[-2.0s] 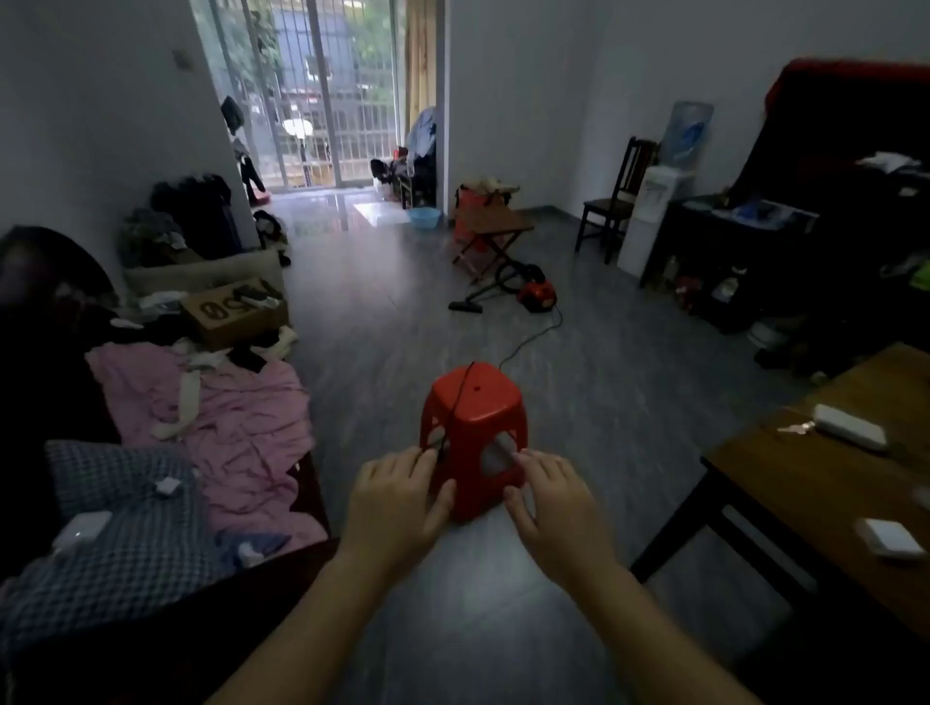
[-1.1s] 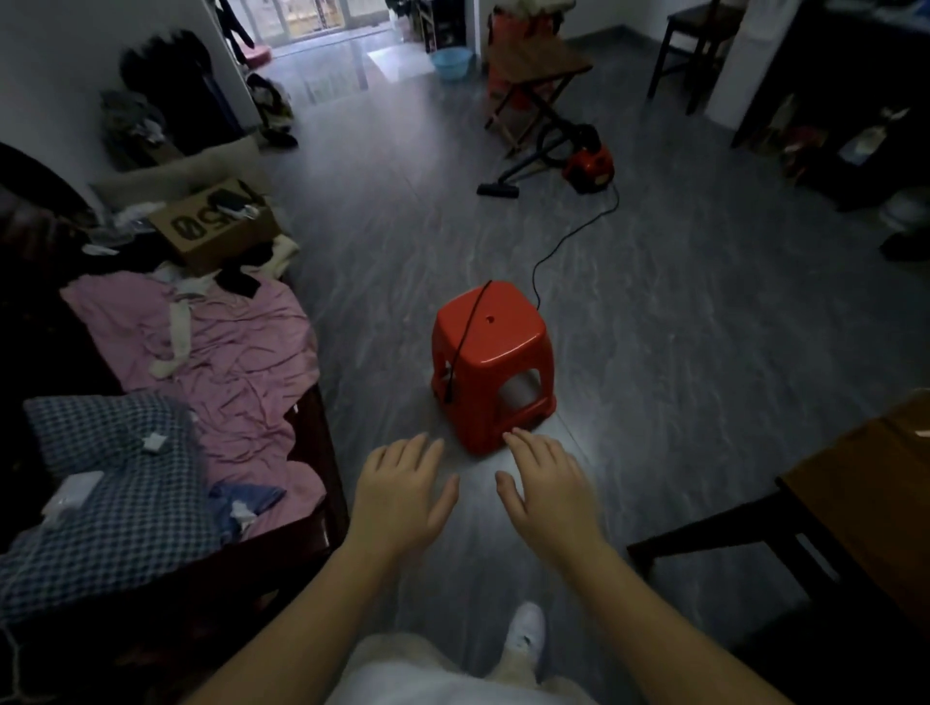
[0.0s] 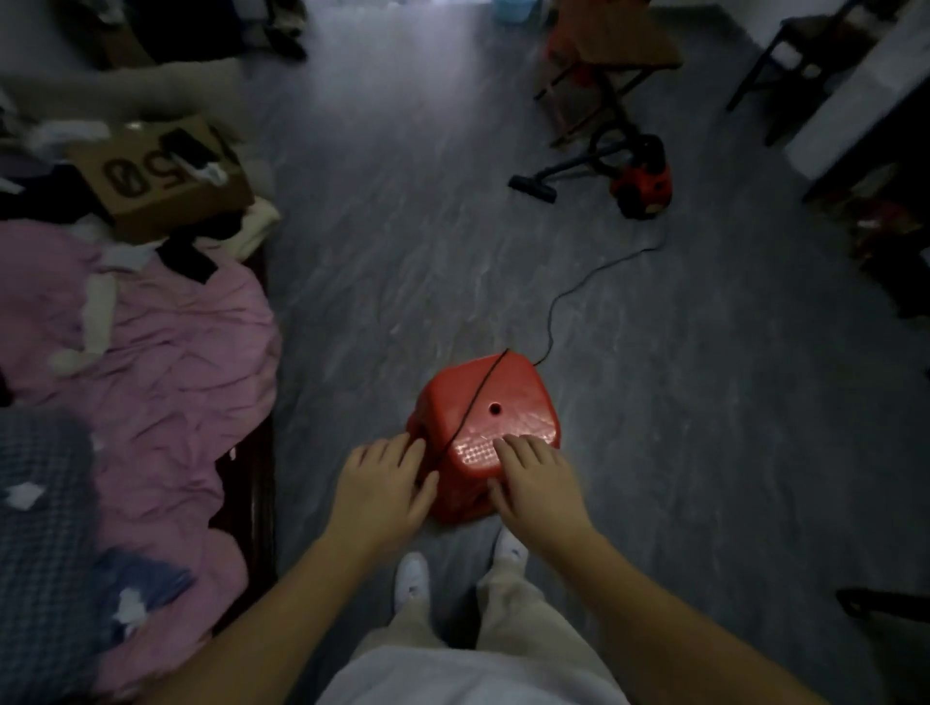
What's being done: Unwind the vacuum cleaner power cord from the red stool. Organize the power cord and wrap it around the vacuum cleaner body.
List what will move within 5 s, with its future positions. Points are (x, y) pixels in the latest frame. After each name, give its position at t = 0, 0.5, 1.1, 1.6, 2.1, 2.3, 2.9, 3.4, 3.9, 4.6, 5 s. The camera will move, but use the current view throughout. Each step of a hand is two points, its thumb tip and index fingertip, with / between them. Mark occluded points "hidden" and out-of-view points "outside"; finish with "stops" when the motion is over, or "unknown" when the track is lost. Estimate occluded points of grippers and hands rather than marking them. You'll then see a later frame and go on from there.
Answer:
black power cord: (551, 331) (551, 331) (506, 381) (528, 342) (644, 346) (652, 350) (699, 314) (760, 314) (808, 273) (816, 212) (798, 164)
left hand: (428, 476)/(413, 451) (415, 447)/(397, 446) (424, 440)/(413, 439) (479, 390)/(464, 384) (552, 388)/(556, 378) (570, 377)/(578, 365) (760, 330)/(771, 319) (909, 290)/(922, 288) (892, 182)/(915, 177) outside (923, 46)/(929, 42)
right hand: (494, 484)/(500, 451) (462, 434)/(456, 415) (470, 428)/(464, 426) (499, 381)/(498, 378) (608, 370)/(608, 366) (635, 379)/(639, 375) (846, 324)/(850, 322) outside outside/(923, 227) outside outside/(925, 84)

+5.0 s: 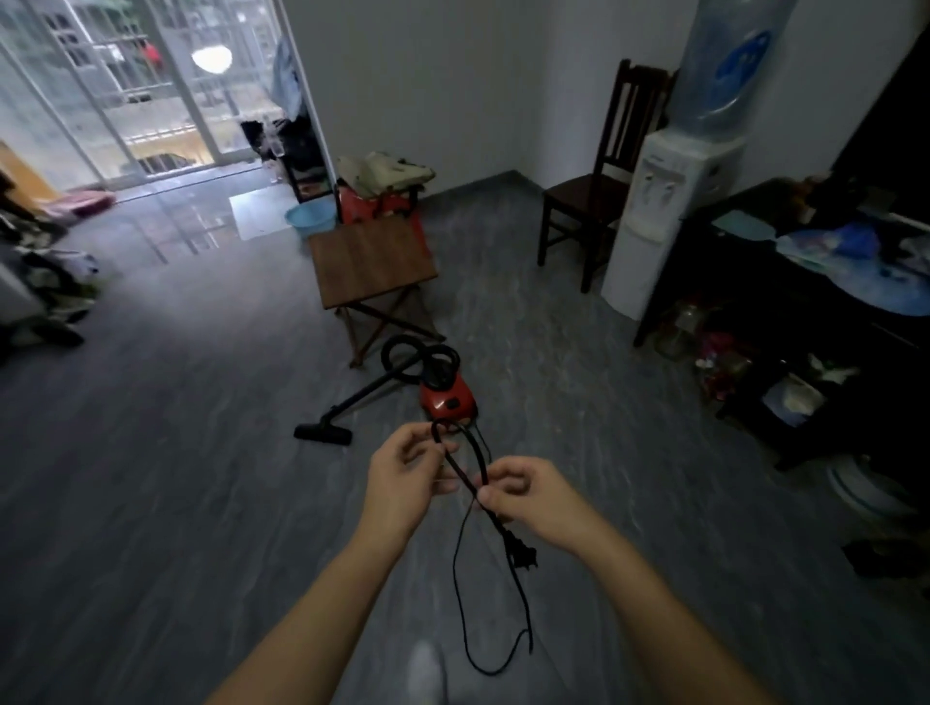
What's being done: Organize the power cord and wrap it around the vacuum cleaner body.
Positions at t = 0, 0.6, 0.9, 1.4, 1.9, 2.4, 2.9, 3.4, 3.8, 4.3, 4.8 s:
black power cord: (481, 472) (491, 359) (465, 343) (486, 331) (481, 366) (484, 420) (477, 449) (454, 427) (459, 418) stops
left hand: (433, 448)/(443, 435) (454, 350)/(454, 345) (458, 339)/(449, 313) (496, 335)/(462, 312) (485, 376)/(476, 373) (474, 411)/(475, 411) (459, 443)/(464, 442) (429, 423)/(436, 420) (445, 422)/(450, 423) (460, 425)/(450, 412) (453, 420)/(451, 419)
right hand: (477, 494)/(477, 480) (482, 347)/(481, 348) (457, 326)/(458, 332) (470, 316)/(469, 323) (481, 353)/(482, 352) (495, 419)/(494, 415) (484, 444)/(479, 438) (454, 425)/(445, 414) (460, 420)/(459, 418) (460, 418)/(460, 418) (459, 408)/(456, 409)

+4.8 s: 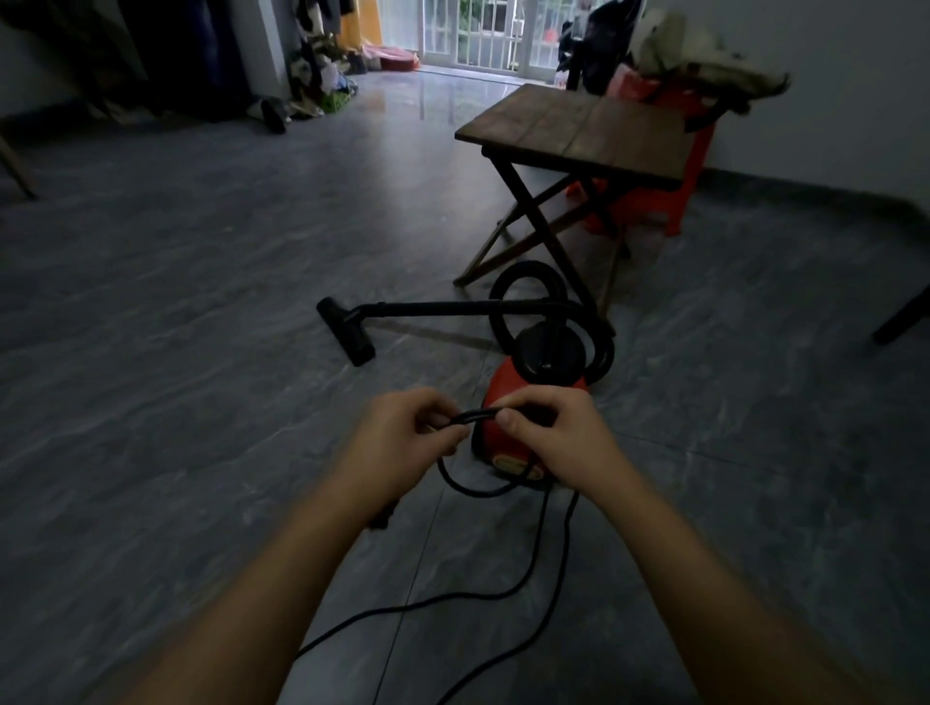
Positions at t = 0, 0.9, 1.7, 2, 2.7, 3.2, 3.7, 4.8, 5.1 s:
black power cord: (475, 417) (461, 411) (465, 368) (480, 373) (484, 396) (507, 389) (488, 386) (463, 378) (470, 384)
left hand: (464, 430)/(461, 422) (445, 418)/(446, 399) (416, 375)/(416, 371) (437, 395)/(437, 381) (455, 415)/(458, 396) (480, 402)/(485, 404) (454, 403)/(459, 410) (424, 396)/(436, 388) (434, 408)/(436, 406)
right hand: (500, 412)/(495, 409) (503, 417)/(484, 412) (502, 409)/(489, 400) (522, 403)/(504, 396) (518, 410)/(505, 403) (538, 413)/(528, 404) (530, 406)/(517, 402) (509, 404)/(500, 396) (517, 400)/(506, 393)

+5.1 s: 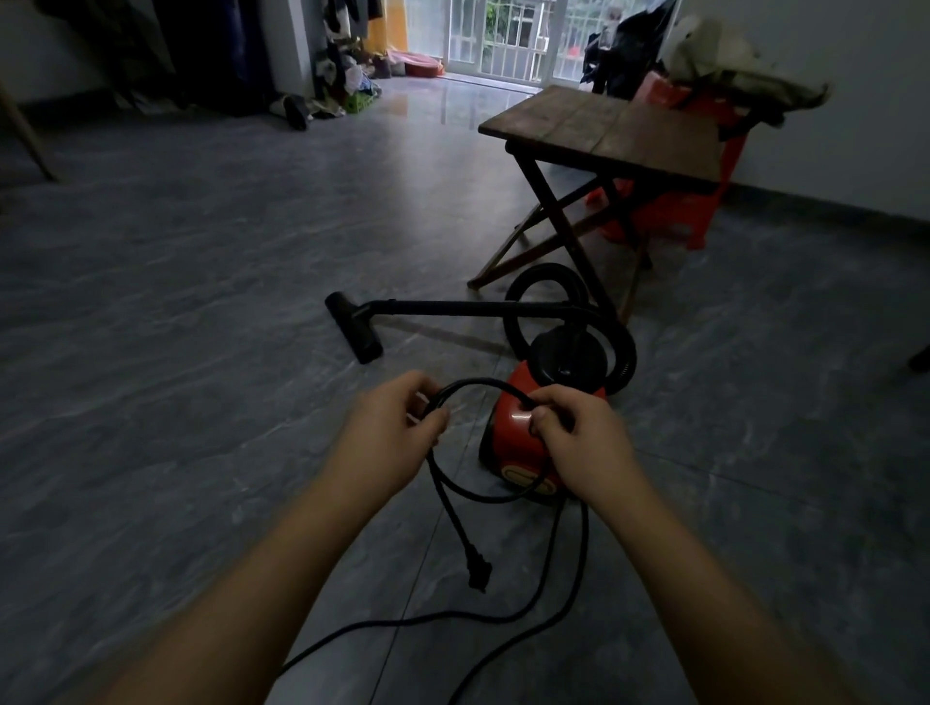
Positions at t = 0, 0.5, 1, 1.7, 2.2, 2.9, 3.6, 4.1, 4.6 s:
black power cord: (487, 384) (491, 391) (489, 368) (482, 345) (481, 341) (467, 338) (471, 337) (467, 326) (468, 318)
left hand: (446, 407)/(447, 405) (444, 415)/(441, 382) (430, 399)/(436, 388) (421, 380)/(438, 376) (424, 379)/(436, 370) (413, 379)/(420, 361) (419, 381)/(423, 366) (411, 378)/(410, 365) (415, 378)/(412, 360)
right hand: (538, 405)/(525, 396) (543, 406)/(530, 400) (552, 396)/(534, 388) (537, 401)/(530, 395) (528, 403)/(521, 409) (510, 399)/(506, 399) (506, 404)/(503, 409) (507, 418)/(511, 414) (500, 430)/(507, 443)

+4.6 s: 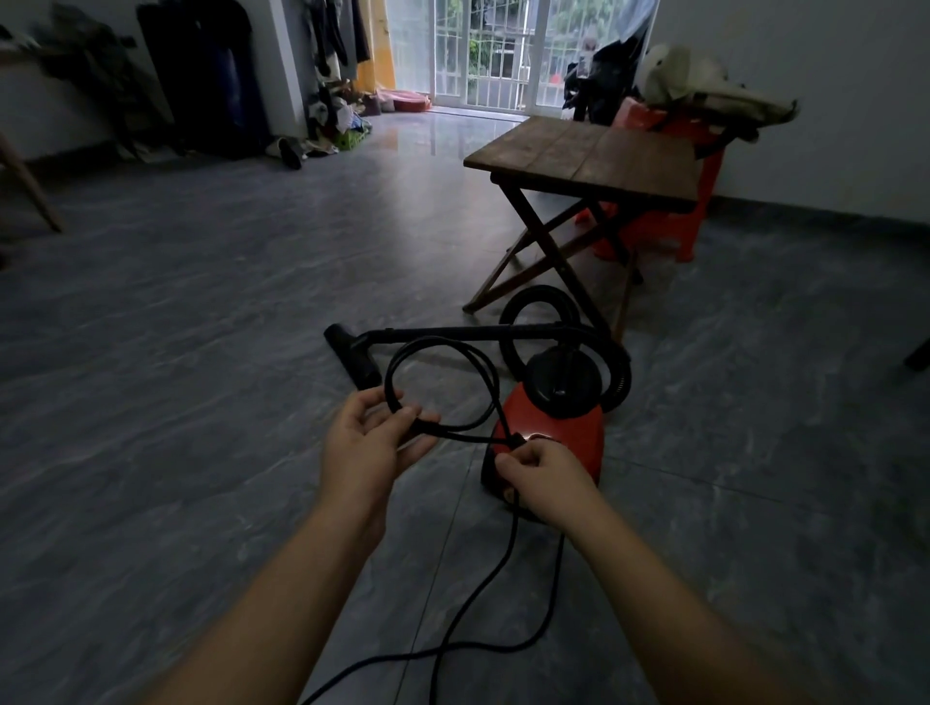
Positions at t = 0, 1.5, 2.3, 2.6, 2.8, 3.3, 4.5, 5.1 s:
black power cord: (458, 347) (460, 367) (457, 425) (472, 447) (467, 454) (468, 448) (480, 414) (477, 417)
left hand: (409, 409)/(405, 392) (429, 440)/(426, 428) (430, 452)/(429, 448) (450, 457)/(433, 397) (460, 474)/(460, 426) (454, 463)/(452, 453) (450, 465)/(451, 452) (445, 454)/(446, 450)
right hand: (495, 454)/(503, 467) (511, 406)/(505, 394) (500, 426)/(486, 415) (494, 436)/(475, 434) (482, 445)/(462, 450) (487, 430)/(477, 434) (515, 411)/(502, 411) (507, 413)/(494, 406)

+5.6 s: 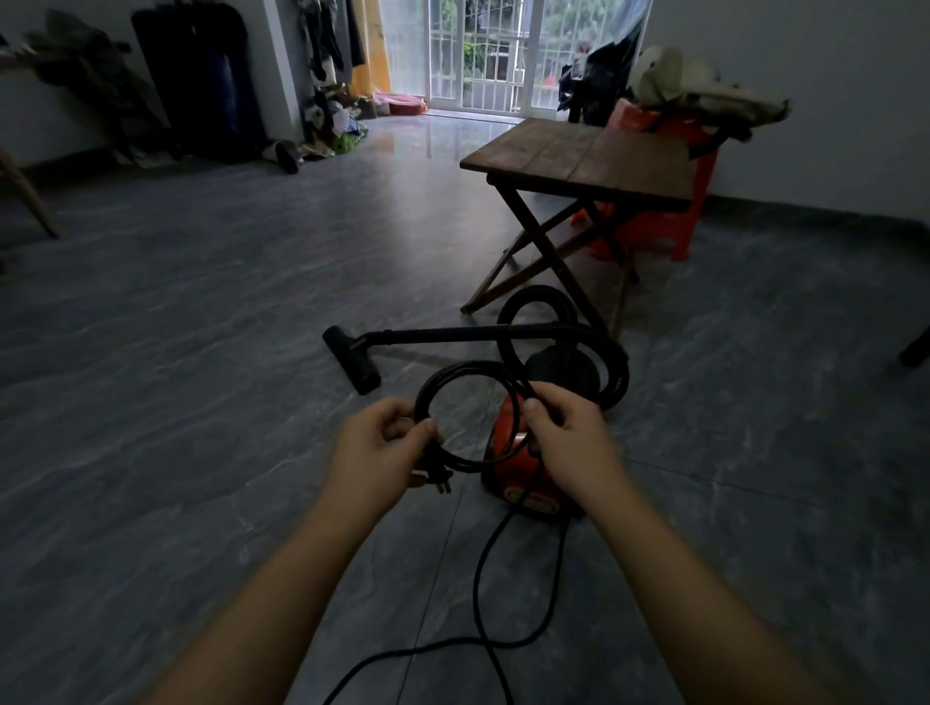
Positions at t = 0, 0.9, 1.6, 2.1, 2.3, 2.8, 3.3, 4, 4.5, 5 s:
black power cord: (475, 369) (484, 408) (478, 376) (472, 425) (466, 429) (474, 411) (450, 367) (437, 349) (450, 367) (436, 363)
left hand: (429, 423)/(432, 424) (445, 442)/(450, 433) (430, 424)/(432, 429) (442, 441)/(446, 428) (438, 450)/(444, 438) (441, 446)/(444, 450) (407, 422)/(416, 419) (391, 409)/(400, 411) (402, 419)/(412, 412) (387, 419)/(401, 414)
right hand: (528, 399)/(511, 384) (520, 416)/(508, 404) (526, 406)/(513, 400) (506, 428)/(490, 426) (498, 431)/(481, 428) (501, 416)/(483, 391) (497, 423)/(483, 421) (487, 447)/(480, 434) (490, 431)/(489, 431) (481, 432)/(472, 418)

